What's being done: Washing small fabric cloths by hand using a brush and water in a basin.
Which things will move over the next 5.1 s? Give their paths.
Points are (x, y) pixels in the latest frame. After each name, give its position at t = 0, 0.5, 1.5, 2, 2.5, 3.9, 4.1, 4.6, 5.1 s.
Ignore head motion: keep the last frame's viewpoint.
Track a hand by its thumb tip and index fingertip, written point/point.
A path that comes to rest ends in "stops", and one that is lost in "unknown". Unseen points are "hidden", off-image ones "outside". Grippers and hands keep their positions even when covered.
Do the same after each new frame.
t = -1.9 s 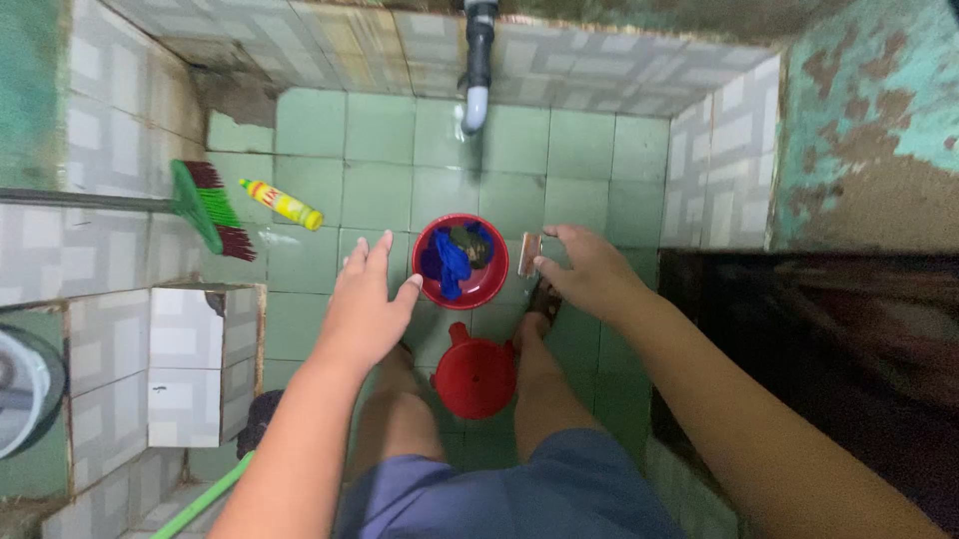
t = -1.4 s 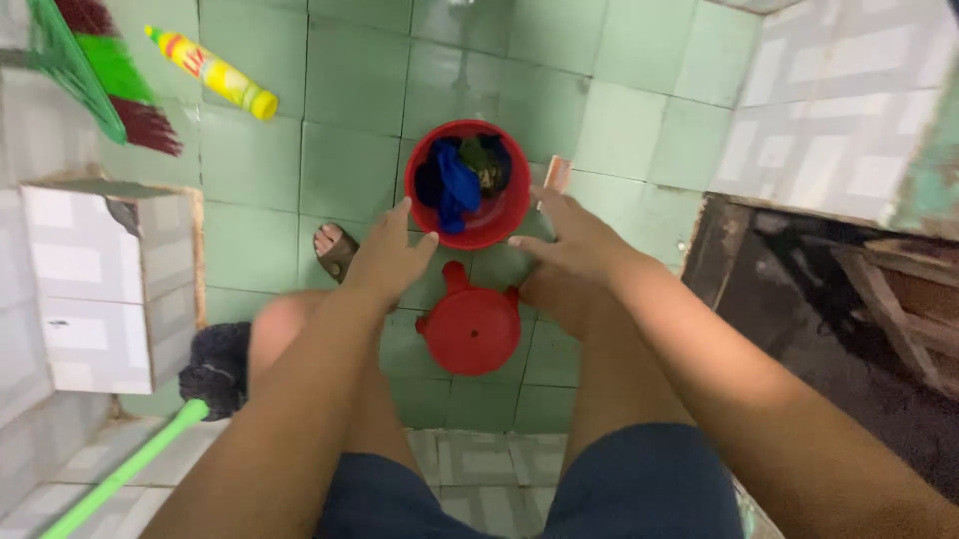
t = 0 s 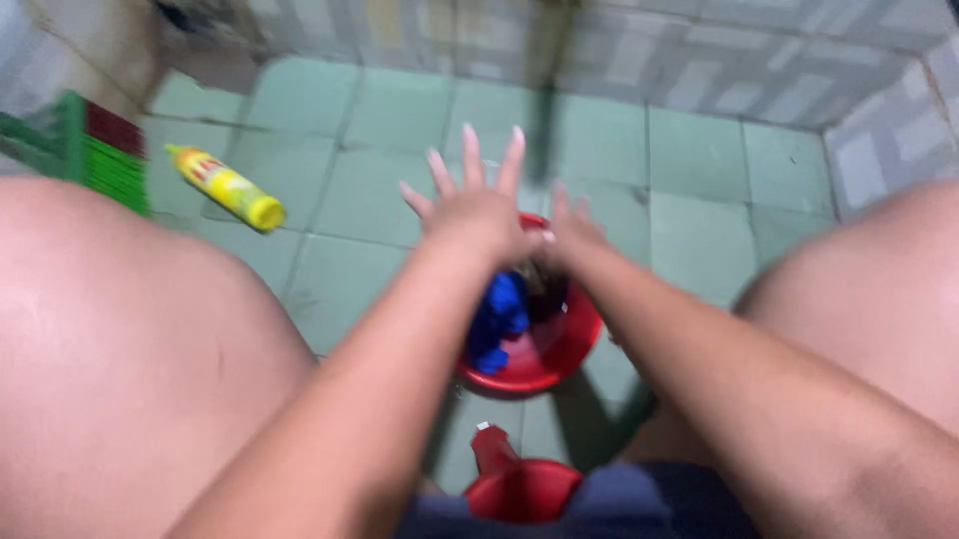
red plastic basin: (517, 307) (459, 299) (506, 257) (502, 178) (508, 207) (481, 259) stops
purple cloth: (423, 268) (423, 268) (423, 268) (423, 268) (423, 268) hidden (440, 218) (438, 217) (442, 231)
bright blue cloth: (498, 319) (498, 319) (498, 319) (498, 319) (498, 319) (478, 251) (480, 231) (475, 264) (479, 306)
olive green patterned cloth: (536, 281) (536, 281) (536, 281) (536, 281) (536, 281) (536, 281) (536, 281) (536, 281) (495, 235)
left hand: (550, 250)/(514, 129) (433, 301)/(353, 294) (429, 265)/(411, 250) (442, 197)/(426, 171) (486, 241)/(444, 220) (454, 260)/(435, 254) (467, 256)/(438, 230) (451, 253)/(446, 256) (476, 274)/(455, 276)
right hand: (520, 251)/(565, 178) (537, 288)/(563, 268) (597, 258)/(598, 232) (582, 198)/(586, 168) (543, 217)/(549, 219) (485, 275)/(499, 271) (484, 261)/(518, 219) (504, 239)/(508, 251) (505, 293)/(522, 283)

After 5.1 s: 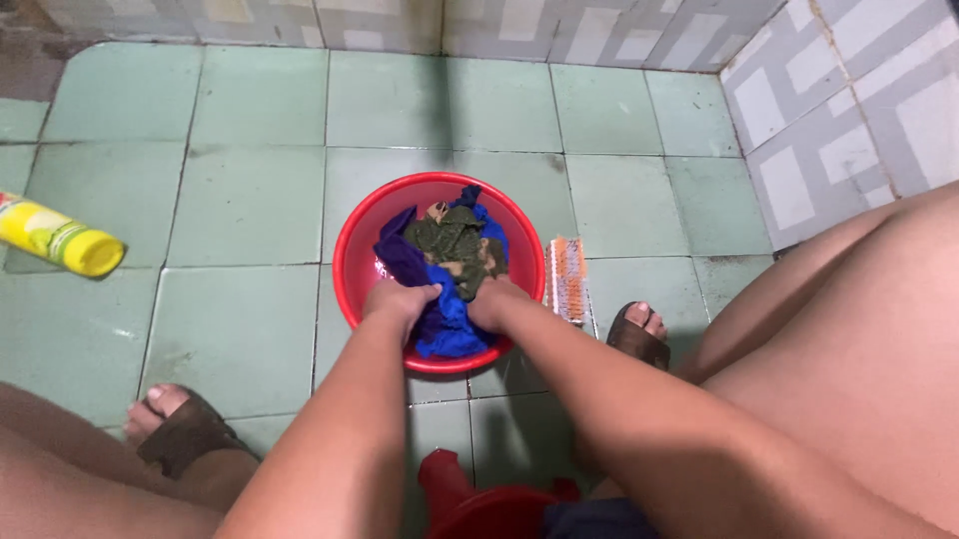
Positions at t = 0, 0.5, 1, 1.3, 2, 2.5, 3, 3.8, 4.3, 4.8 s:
purple cloth: (400, 252) (459, 257) (415, 275) (415, 267) (420, 250) (422, 249) (426, 248) (419, 235) (390, 281) (391, 246)
bright blue cloth: (447, 322) (451, 315) (451, 315) (451, 315) (451, 315) (451, 315) (451, 315) (451, 315) (451, 315) (459, 304)
olive green patterned cloth: (457, 247) (457, 232) (457, 220) (457, 220) (457, 220) (457, 220) (447, 208) (434, 207) (433, 360) (433, 360)
dark navy cloth: (468, 199) (468, 199) (468, 199) (468, 199) (468, 199) (468, 199) (468, 199) (466, 187) (470, 349) hidden
left hand: (440, 286)/(416, 290) (445, 177)/(467, 201) (451, 328)/(413, 273) (452, 333)/(422, 275) (443, 328)/(425, 267) (378, 255)/(369, 258) (423, 224)/(375, 234) (379, 193)/(425, 215) (392, 149)/(416, 191) (436, 275)/(393, 241)
right hand: (471, 303)/(487, 289) (518, 209)/(524, 220) (457, 342)/(447, 264) (447, 347)/(448, 266) (448, 340)/(453, 265) (463, 249)/(472, 236) (428, 242)/(481, 213) (417, 229)/(419, 209) (416, 242)/(443, 253) (453, 270)/(478, 240)

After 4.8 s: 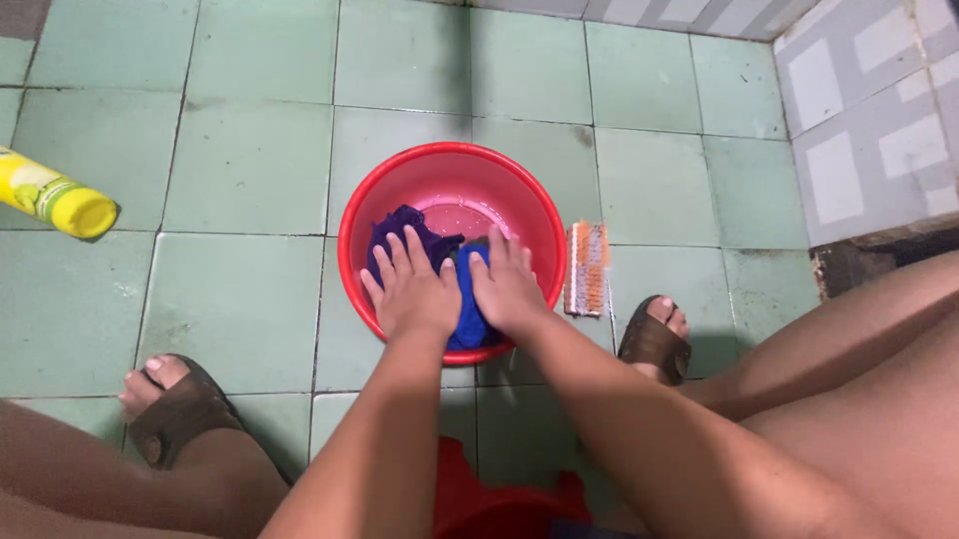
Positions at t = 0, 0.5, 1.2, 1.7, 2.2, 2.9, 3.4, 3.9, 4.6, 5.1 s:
red plastic basin: (451, 252) (451, 252) (451, 252) (451, 252) (451, 252) (451, 252) (451, 252) (461, 278) (221, 169) (213, 191)
purple cloth: (405, 243) (406, 240) (410, 235) (414, 241) (424, 246) (433, 203) (502, 185) (520, 189) (521, 180) (441, 196)
bright blue cloth: (470, 296) (462, 262) (458, 276) (469, 316) (219, 132) stops
dark navy cloth: hidden hidden hidden (450, 297) (425, 362) stops
left hand: (449, 267)/(404, 228) (456, 260)/(424, 219) (462, 245)/(437, 209) (452, 269)/(434, 249) (421, 215)/(402, 216) (391, 41)/(407, 72) (382, 222)/(345, 218) (372, 307)/(349, 287) (283, 218)/(288, 215) (418, 111)/(420, 133)
right hand: (466, 261)/(492, 228) (473, 246)/(495, 217) (472, 240)/(493, 216) (473, 244)/(477, 240) (472, 183)/(458, 192) (466, 167)/(418, 192) (492, 104)/(500, 115) (567, 58)/(557, 93) (559, 61)/(552, 99) (434, 115)/(443, 153)

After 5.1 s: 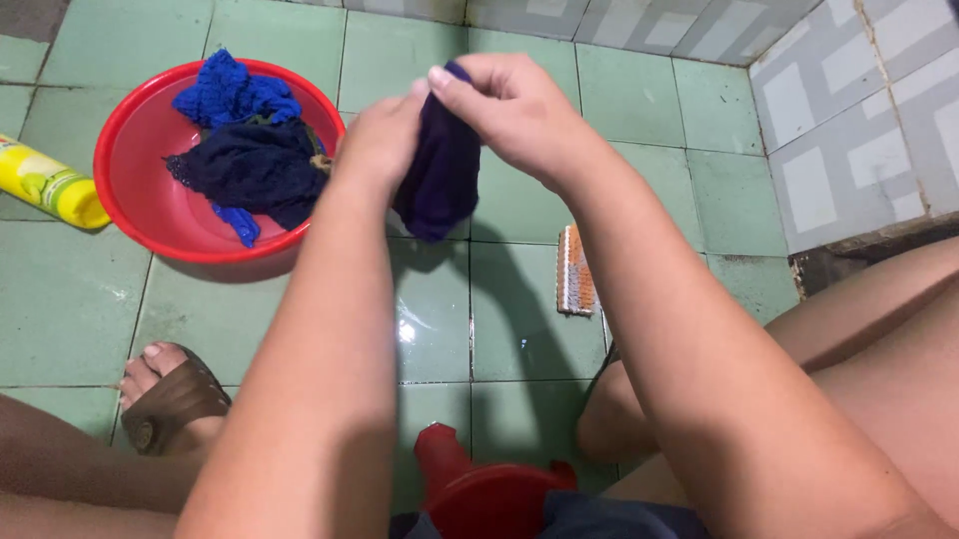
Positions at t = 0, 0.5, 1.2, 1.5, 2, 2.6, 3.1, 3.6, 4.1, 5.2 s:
purple cloth: (439, 165) (455, 158) (453, 166) (475, 192) (435, 275) (429, 257) (427, 260) (440, 266) (441, 270) (423, 258)
left hand: (419, 85)/(420, 111) (428, 187)/(412, 169) (398, 101)/(364, 90) (416, 143)/(415, 144) (422, 211)/(401, 196) (457, 317)/(415, 245) (459, 319)/(414, 245) (459, 321)/(417, 248) (405, 269)/(377, 239) (416, 203)/(376, 173)
right hand: (437, 73)/(443, 113) (504, 2)/(494, 49) (543, 64)/(518, 95) (585, 86)/(560, 101) (480, 200)/(481, 176) (490, 287)/(498, 250) (478, 270)/(495, 285) (539, 299)/(557, 283) (465, 258)/(470, 241) (452, 153)/(447, 144)

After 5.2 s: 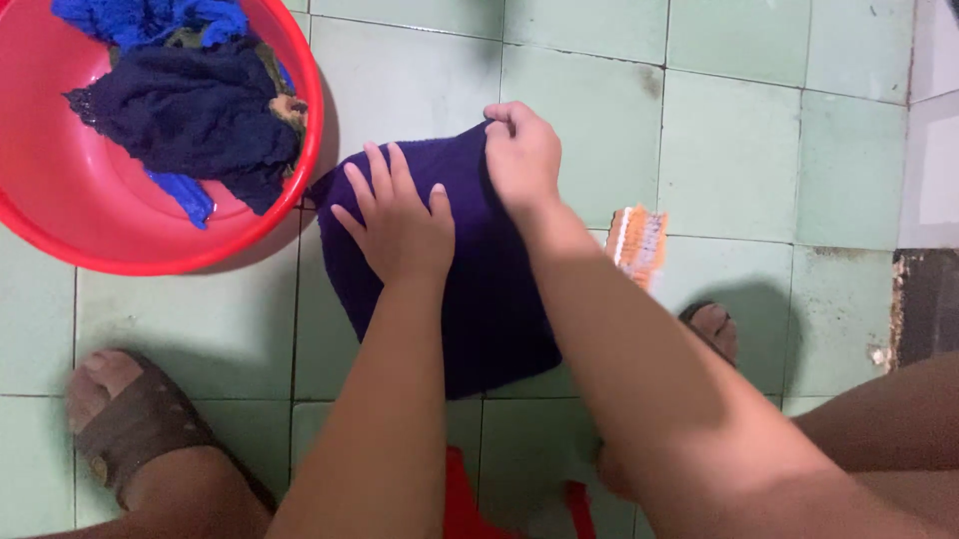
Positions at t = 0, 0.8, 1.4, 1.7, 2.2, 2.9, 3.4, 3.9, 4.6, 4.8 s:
purple cloth: (445, 262) (451, 244) (451, 243) (450, 229) (458, 264) (458, 264) (458, 264) (458, 243) stops
orange scrub brush: (635, 250) (635, 250) (635, 250) (635, 250) (598, 315) (536, 196) (479, 199) (447, 250) (336, 231) (453, 241)
left hand: (441, 193)/(390, 147) (435, 229)/(408, 183) (440, 223)/(406, 176) (427, 238)/(409, 180) (454, 278)/(464, 282) (534, 167)/(553, 203) (523, 207)/(479, 166) (461, 297)/(447, 223) (366, 260)/(325, 201) (469, 281)/(440, 227)
right hand: (496, 124)/(490, 109) (470, 180)/(489, 129) (459, 184)/(489, 123) (571, 191)/(629, 131) (610, 307)/(699, 275) (557, 141)/(605, 86) (553, 213)/(567, 181) (491, 265)/(508, 207) (492, 254)/(517, 200) (496, 252)/(520, 199)

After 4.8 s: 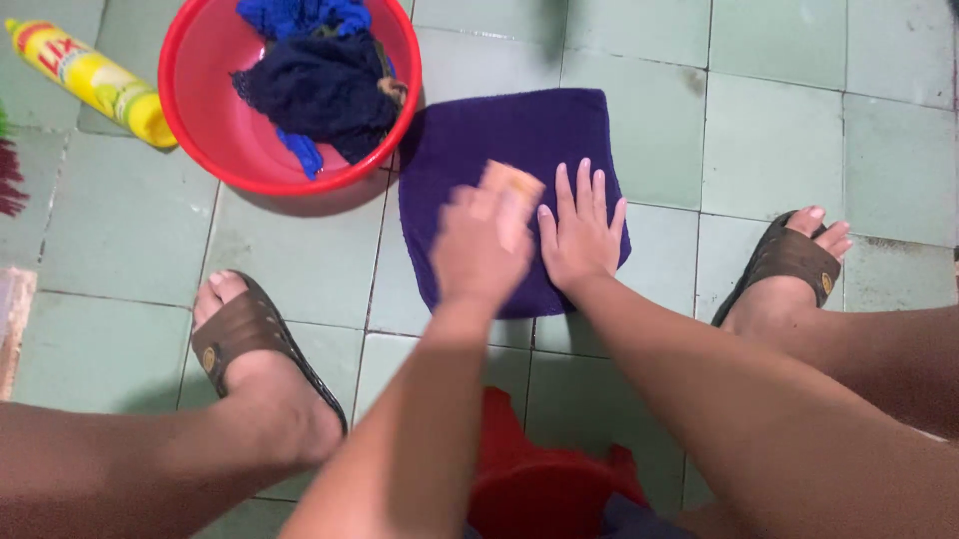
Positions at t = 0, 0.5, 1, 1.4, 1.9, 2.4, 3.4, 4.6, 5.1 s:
orange scrub brush: (506, 199) (481, 210) (461, 195) (466, 180) (498, 177) (444, 151) (536, 138) (435, 161) (421, 185)
left hand: (521, 227)/(496, 179) (499, 239)/(471, 197) (474, 224)/(447, 175) (480, 214)/(473, 159) (499, 213)/(507, 159) (463, 186)/(444, 129) (534, 177)/(539, 120) (464, 188)/(433, 138) (451, 204)/(419, 159)
right hand: (543, 212)/(565, 166) (559, 207)/(587, 166) (563, 207)/(587, 167) (563, 208)/(584, 168) (560, 211)/(586, 172) (562, 209)/(585, 169) (559, 209)/(579, 168) (565, 205)/(586, 166) (565, 204)/(586, 165)

